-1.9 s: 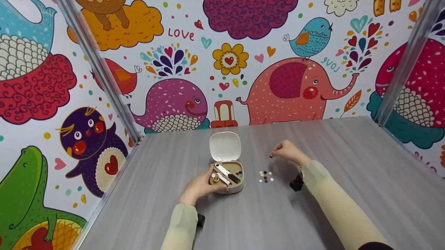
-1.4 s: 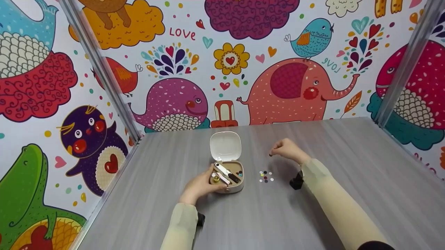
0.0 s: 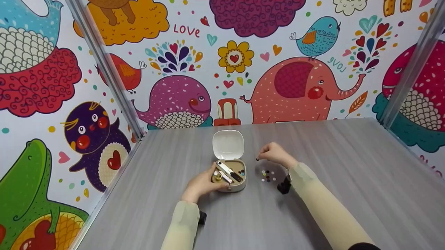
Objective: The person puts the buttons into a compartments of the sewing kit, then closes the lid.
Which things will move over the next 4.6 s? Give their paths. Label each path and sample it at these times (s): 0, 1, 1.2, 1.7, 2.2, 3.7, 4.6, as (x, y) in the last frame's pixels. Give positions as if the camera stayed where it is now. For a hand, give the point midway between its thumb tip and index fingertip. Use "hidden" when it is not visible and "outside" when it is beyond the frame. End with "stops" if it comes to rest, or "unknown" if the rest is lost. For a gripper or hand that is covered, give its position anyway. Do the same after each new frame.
dark brown button: (257, 159) (247, 164) (246, 164) (243, 164) (240, 166) (237, 168) (237, 170)
right hand: (260, 162) (247, 166) (246, 166) (243, 167) (241, 169) (238, 171) (271, 168)

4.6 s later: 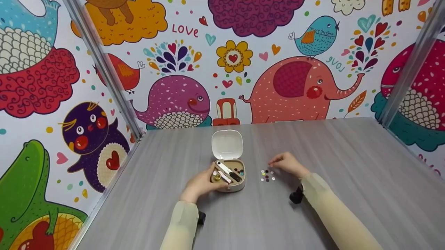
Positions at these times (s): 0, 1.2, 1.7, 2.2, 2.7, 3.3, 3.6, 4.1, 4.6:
pale pink button: (271, 172) (273, 173) (275, 171) (276, 165) (277, 158) (276, 158) (274, 160) (267, 162) (261, 162)
right hand: (270, 168) (273, 176) (274, 174) (276, 167) (276, 161) (276, 161) (273, 162) (267, 165) (261, 165)

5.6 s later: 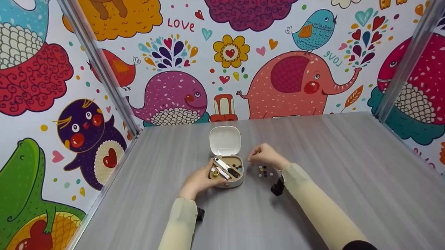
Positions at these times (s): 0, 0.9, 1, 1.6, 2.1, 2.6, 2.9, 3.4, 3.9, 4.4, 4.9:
pale pink button: (249, 160) (241, 160) (241, 161) (237, 163) stops
right hand: (249, 164) (240, 165) (240, 166) (236, 167) (236, 167) (237, 166) (245, 163) (265, 163) (265, 167) stops

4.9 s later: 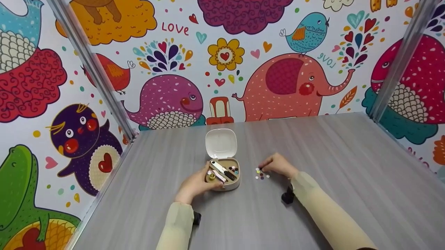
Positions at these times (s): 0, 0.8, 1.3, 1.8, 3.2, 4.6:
black button: (261, 169) (262, 170) (265, 166) (266, 160) (259, 156) (244, 162)
right hand: (261, 172) (264, 173) (265, 169) (267, 163) (259, 157) (244, 164)

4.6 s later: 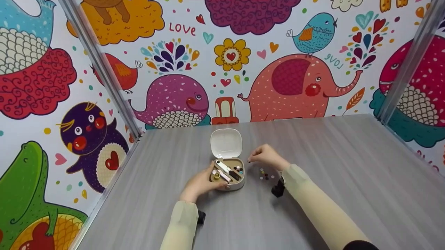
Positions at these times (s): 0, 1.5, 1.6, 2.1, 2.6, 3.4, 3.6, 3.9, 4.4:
black button: (249, 162) (241, 165) stops
right hand: (248, 164) (239, 168) (239, 168) (239, 168) (240, 168) (252, 165) (260, 167) (269, 171) (271, 179)

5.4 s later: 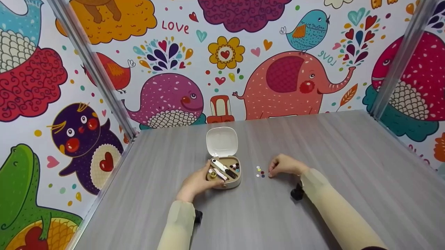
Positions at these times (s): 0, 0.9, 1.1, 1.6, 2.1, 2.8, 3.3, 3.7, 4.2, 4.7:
white button: (270, 174) (270, 167) (269, 162) (268, 159) (267, 161) (252, 163) (242, 162) (235, 161) (230, 163) (230, 165)
right hand: (270, 178) (271, 171) (270, 165) (267, 160) (268, 163) (254, 166) (242, 164) (235, 163) (231, 165) (230, 166)

